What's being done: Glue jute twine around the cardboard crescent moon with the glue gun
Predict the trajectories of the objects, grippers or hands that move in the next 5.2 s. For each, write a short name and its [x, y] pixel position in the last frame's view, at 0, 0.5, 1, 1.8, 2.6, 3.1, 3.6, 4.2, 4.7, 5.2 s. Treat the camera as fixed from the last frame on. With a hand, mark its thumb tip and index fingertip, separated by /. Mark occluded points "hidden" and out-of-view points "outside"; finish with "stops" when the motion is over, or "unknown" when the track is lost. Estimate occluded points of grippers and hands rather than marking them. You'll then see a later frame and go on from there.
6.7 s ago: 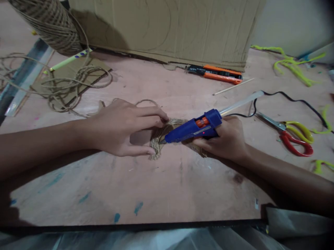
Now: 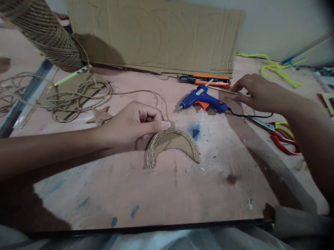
twine-edged cardboard crescent moon: [172, 140] [172, 140] [172, 140] [172, 140] [172, 140] [172, 140] [172, 140] [171, 143] [171, 140] [166, 144]
wooden skewer: [228, 91] [283, 94] [226, 163] [225, 172] [224, 171] [222, 169] [221, 168] [232, 155] [238, 178] hidden
loose jute twine strand: hidden [153, 95] [153, 97] [153, 97] [152, 99] [152, 98] [153, 99] [154, 98] [147, 98] [141, 98]
right hand: [227, 102]/[233, 95] [280, 53]/[266, 84] [208, 171]/[188, 167] [195, 171]/[190, 180] [197, 169]/[193, 181] [192, 169]/[189, 180] [191, 163]/[187, 179] [205, 152]/[193, 153] [210, 171]/[202, 185] unknown

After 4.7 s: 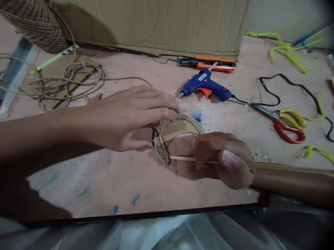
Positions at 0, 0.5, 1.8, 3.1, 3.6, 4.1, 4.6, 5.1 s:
twine-edged cardboard crescent moon: [171, 128] [166, 132] [160, 136] [158, 127] [158, 128] [157, 126] [156, 127] [157, 131]
wooden skewer: [248, 165] hidden [247, 158] [231, 160] [229, 159] [224, 154] [225, 154] [244, 149]
loose jute twine strand: [144, 81] [137, 81] [134, 86] [135, 85] [136, 85] [136, 85] [132, 82] [133, 84]
left hand: [157, 140]/[170, 125] [158, 149]/[172, 121] [162, 159]/[152, 143] [153, 140]/[148, 143] [153, 146]/[152, 144] [155, 139]/[150, 143] [153, 142]/[150, 144] [153, 141]/[150, 143]

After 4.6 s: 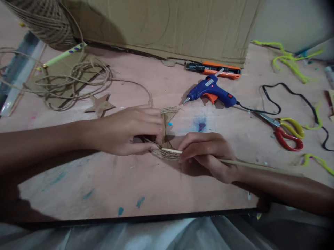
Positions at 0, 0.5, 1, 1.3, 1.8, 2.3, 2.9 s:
wooden skewer: [232, 162] [250, 159] [245, 154] [237, 160] [235, 160] [253, 167] [244, 125]
loose jute twine strand: [142, 86] [143, 89] [143, 88] [143, 88] [146, 89] [148, 88] [158, 86]
left hand: [159, 146]/[156, 148] [159, 145]/[155, 147] [159, 145]/[155, 148] [156, 147]/[154, 148] [157, 149]/[156, 149] [153, 144]/[151, 148] [157, 128]/[163, 125]
right hand: [194, 154]/[182, 168] [200, 149]/[200, 167] [201, 150]/[202, 167] [195, 150]/[192, 169] [194, 150]/[186, 168] [213, 140]/[207, 145] [213, 100]/[220, 84]

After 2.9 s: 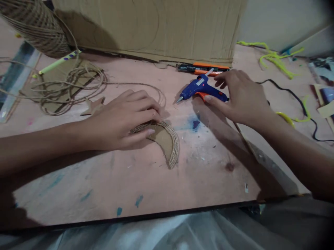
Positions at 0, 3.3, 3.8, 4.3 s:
loose jute twine strand: [151, 86] [136, 86] stops
left hand: [153, 126]/[158, 124] [147, 126]/[142, 129] [148, 126]/[144, 129] [147, 126]/[145, 129]

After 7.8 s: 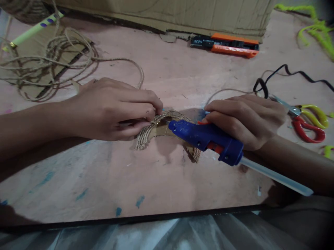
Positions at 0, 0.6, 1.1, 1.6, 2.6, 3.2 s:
right hand: [209, 126]/[204, 121] [209, 123]/[203, 121] [212, 129]/[206, 122] [211, 128]/[203, 119] [211, 140]/[208, 124] [210, 128]/[211, 124]

